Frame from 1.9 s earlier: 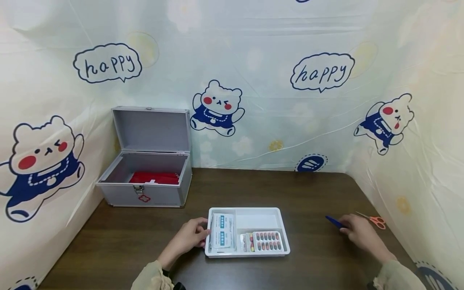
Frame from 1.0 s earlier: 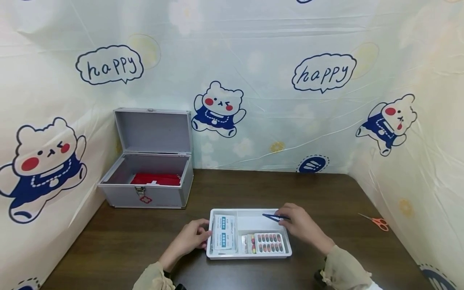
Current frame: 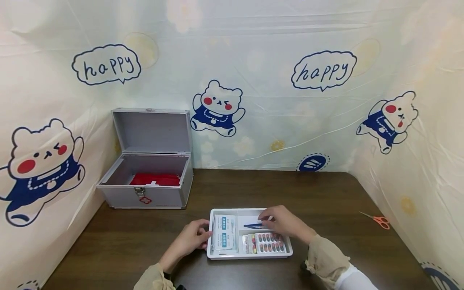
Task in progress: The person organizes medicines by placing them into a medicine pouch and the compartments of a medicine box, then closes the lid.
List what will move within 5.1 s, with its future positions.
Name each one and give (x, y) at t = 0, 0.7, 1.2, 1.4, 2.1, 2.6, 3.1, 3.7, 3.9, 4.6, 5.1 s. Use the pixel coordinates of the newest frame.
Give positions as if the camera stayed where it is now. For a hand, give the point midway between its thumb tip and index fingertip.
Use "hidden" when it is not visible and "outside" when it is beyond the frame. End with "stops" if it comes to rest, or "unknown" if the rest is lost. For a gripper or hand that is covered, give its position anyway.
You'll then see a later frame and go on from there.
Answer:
orange-handled scissors: (377, 219) (372, 216) (373, 220) (370, 225) (326, 210) (283, 210) (257, 218) (262, 212) stops
left hand: (205, 230) (205, 231) (205, 231) (205, 231) (205, 231) (204, 231) (205, 231) (204, 231) (204, 231) (143, 183) unknown
right hand: (256, 222) (359, 211) (371, 225) (367, 226) (319, 213) (277, 212) (252, 221) (267, 216) (276, 222) (273, 234) (278, 237)

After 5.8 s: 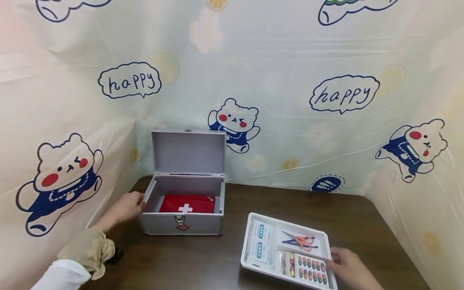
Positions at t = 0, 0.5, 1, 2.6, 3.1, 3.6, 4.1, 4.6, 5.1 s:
white compartment tray: (289, 253) (292, 236) (270, 232) (252, 234) (252, 234) (252, 234) (252, 234) hidden hidden
silver medicine box with hinged lid: (184, 203) (219, 224) (249, 237) (251, 237) (250, 234) (251, 231) (252, 231) (251, 233) (257, 227)
left hand: (135, 205) (173, 225) (198, 240) (203, 231) unknown
right hand: (316, 259) (323, 247) (302, 238) (287, 226) (292, 212) (288, 157) (289, 213) (282, 243) (292, 232)

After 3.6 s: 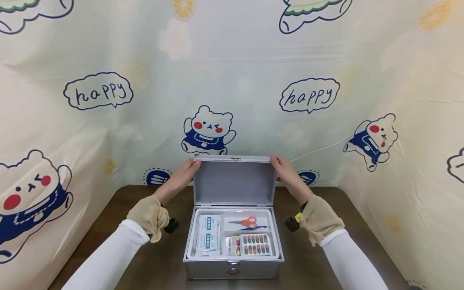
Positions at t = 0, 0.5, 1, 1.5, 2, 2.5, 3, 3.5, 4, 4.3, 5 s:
silver medicine box with hinged lid: (233, 232) (234, 231) (233, 234) (239, 228) (239, 227) (239, 226) (238, 226) (237, 224) (237, 222) (237, 221) (239, 218)
left hand: (191, 158) (187, 209) (186, 238) (191, 236) (192, 237) (192, 234) (205, 232) (219, 229) (216, 225) (209, 219) (204, 219)
right hand: (265, 157) (267, 210) (262, 240) (272, 229) (272, 232) (269, 232) (268, 232) (257, 237) (236, 242) (234, 238) (234, 235)

